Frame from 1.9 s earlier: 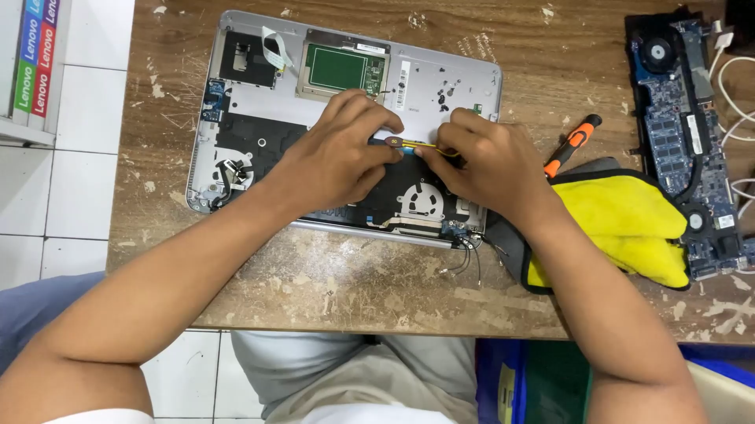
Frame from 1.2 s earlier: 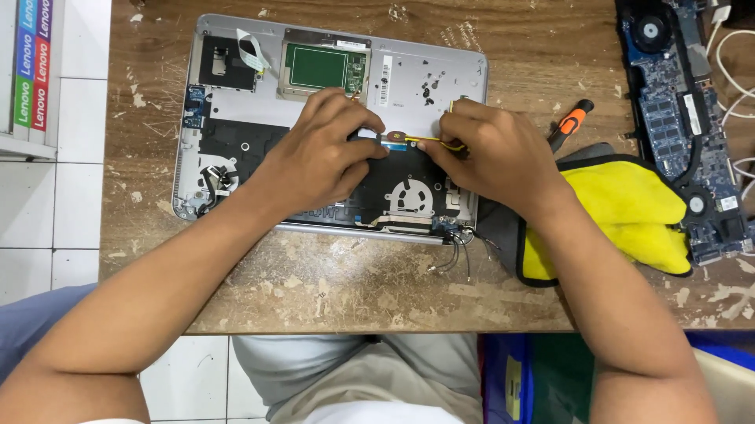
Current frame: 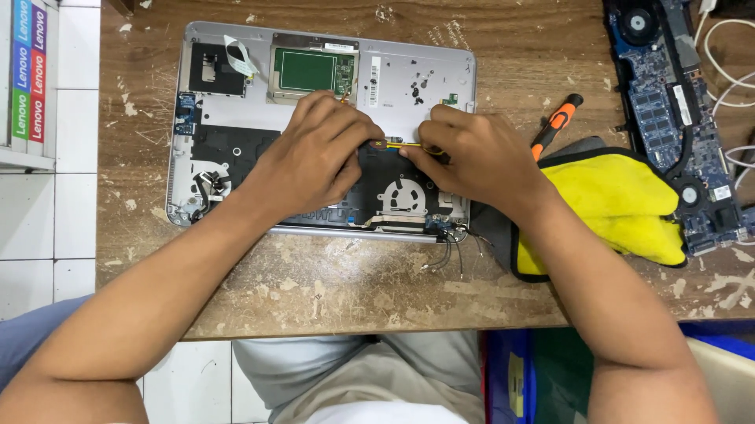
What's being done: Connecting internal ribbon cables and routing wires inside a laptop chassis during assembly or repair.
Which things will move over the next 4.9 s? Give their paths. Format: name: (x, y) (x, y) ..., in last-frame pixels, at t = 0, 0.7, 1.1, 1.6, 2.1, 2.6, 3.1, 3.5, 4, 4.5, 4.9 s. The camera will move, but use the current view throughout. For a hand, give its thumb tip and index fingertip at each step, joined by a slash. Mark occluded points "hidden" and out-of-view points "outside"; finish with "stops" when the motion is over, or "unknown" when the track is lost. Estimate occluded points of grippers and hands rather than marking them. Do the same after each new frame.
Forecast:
yellow tool with brown tip: (405, 146) (403, 147) (419, 147) (420, 151) (401, 148) (396, 150) (400, 148) (398, 147) (396, 145) (407, 146) (415, 146)
right hand: (410, 148)/(433, 153) (410, 151)/(433, 153) (429, 150)/(454, 154) (433, 155)/(452, 159) (407, 154)/(433, 158) (399, 153)/(425, 158) (403, 152)/(431, 156) (399, 150)/(426, 155) (400, 147)/(424, 152) (410, 148)/(434, 154) (420, 152)/(445, 153)

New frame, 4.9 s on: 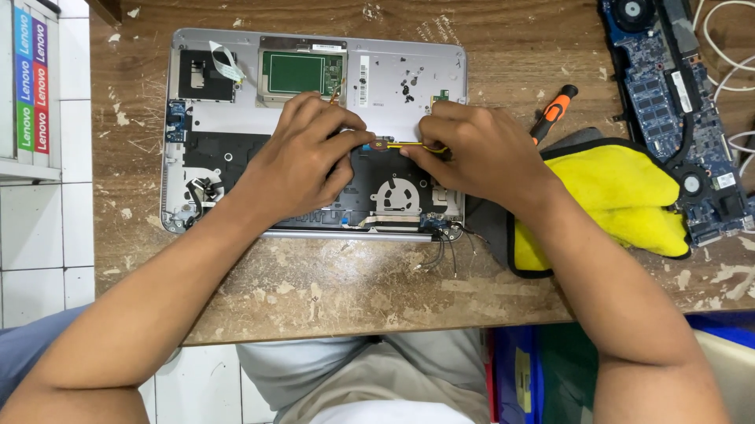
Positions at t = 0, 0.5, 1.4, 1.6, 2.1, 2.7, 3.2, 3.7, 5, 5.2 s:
yellow tool with brown tip: (406, 145) (412, 145) (402, 139) (397, 139) (385, 139) (386, 140) (407, 139) (412, 141) (416, 150) (416, 150)
left hand: (345, 154)/(365, 144) (345, 154)/(363, 148) (345, 156)/(357, 160) stops
right hand: (411, 151)/(436, 151) (423, 148)/(445, 151) (410, 143)/(433, 147) (405, 142)/(428, 146) (391, 143)/(415, 147) (391, 140)/(415, 147) (416, 141)/(440, 145) (425, 147)/(448, 153) (426, 155)/(445, 158) (426, 155)/(445, 159)

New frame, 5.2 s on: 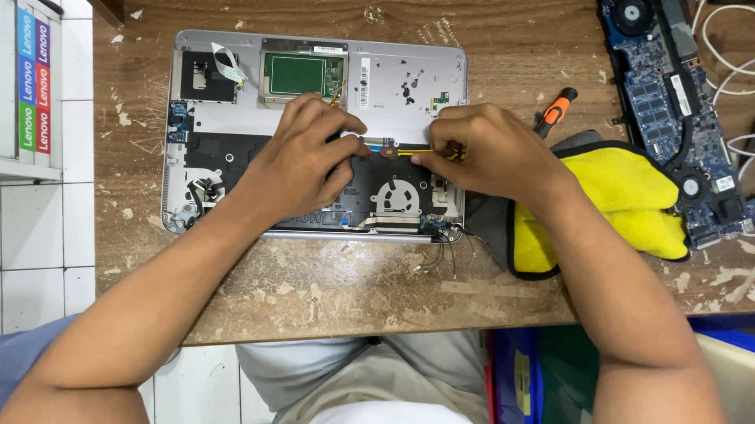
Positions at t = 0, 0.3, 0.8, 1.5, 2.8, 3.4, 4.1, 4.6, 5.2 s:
yellow tool with brown tip: (415, 152) (409, 151) (398, 152) (385, 151) (405, 142) (409, 142) (383, 146) (383, 149) (387, 154)
left hand: (345, 154)/(355, 160) (346, 155)/(353, 161) (347, 154)/(364, 147) (342, 156)/(362, 146) (341, 157)/(358, 148) (341, 158)/(357, 148) (341, 157)/(363, 144) stops
right hand: (425, 157)/(444, 161) (415, 158)/(441, 158) (407, 159)/(431, 161) (389, 156)/(414, 161) (415, 146)/(437, 150) (417, 146)/(439, 151) (386, 151)/(410, 155) (387, 157)/(410, 159) (392, 159)/(415, 161)

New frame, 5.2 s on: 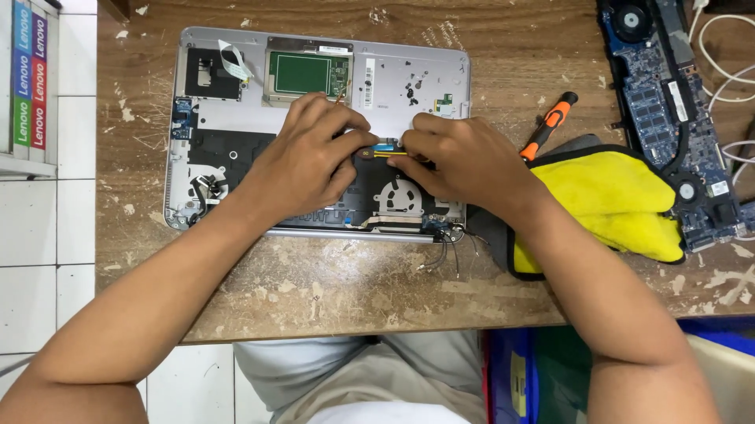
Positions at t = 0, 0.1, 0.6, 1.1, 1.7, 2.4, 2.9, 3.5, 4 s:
yellow tool with brown tip: (392, 154) (393, 154) (412, 146) (415, 148) (420, 152) (408, 146) (393, 140) (410, 140) (418, 143)
left hand: (347, 156)/(369, 147) (346, 156)/(368, 146) (346, 159)/(362, 156) (346, 157)/(361, 161) (347, 157)/(359, 163) (347, 155)/(365, 143) (348, 156)/(373, 134) (346, 157)/(373, 134) (346, 156)/(361, 154)
right hand: (397, 159)/(420, 161) (398, 160)/(423, 161) (418, 150)/(444, 151) (423, 153)/(446, 155) (429, 156)/(449, 158) (414, 150)/(440, 154) (397, 144)/(421, 148) (418, 144)/(441, 147) (425, 148)/(449, 151)

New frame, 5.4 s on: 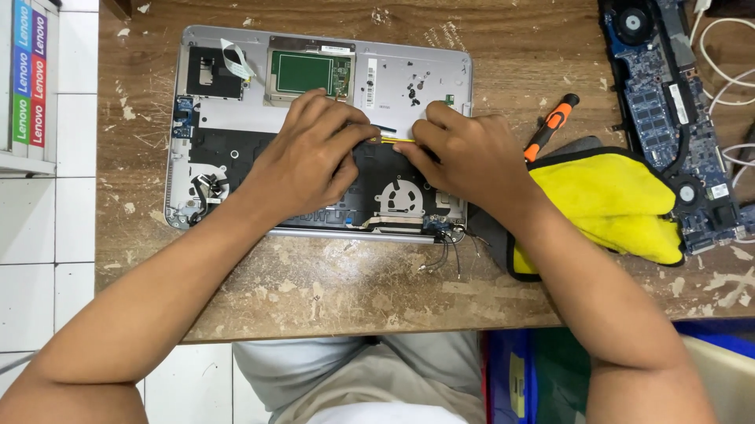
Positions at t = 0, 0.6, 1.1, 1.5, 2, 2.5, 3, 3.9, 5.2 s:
yellow tool with brown tip: (398, 141) (397, 135) (406, 133) (419, 135) (426, 136) (429, 136) (422, 133) (392, 129) (430, 137)
right hand: (401, 141)/(426, 148) (399, 135)/(430, 145) (409, 136)/(436, 140) (424, 138)/(450, 142) (433, 142)/(462, 142) (437, 144)/(465, 143) (425, 136)/(453, 140) (395, 135)/(420, 138) (436, 143)/(464, 140)

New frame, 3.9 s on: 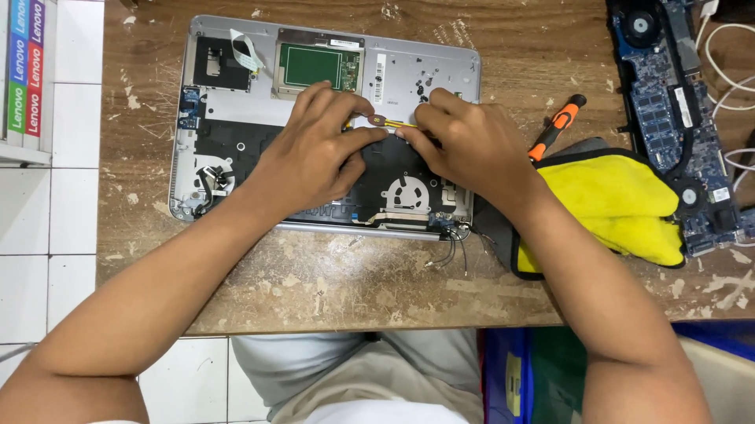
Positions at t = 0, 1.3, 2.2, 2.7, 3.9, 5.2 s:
yellow tool with brown tip: (401, 125) (438, 135) (429, 132) (425, 133) (426, 135) (424, 140)
right hand: (404, 131)/(429, 134) (445, 141)/(473, 138) (437, 137)/(459, 141) (433, 139)/(456, 143) (435, 139)/(460, 144) (432, 144)/(454, 147)

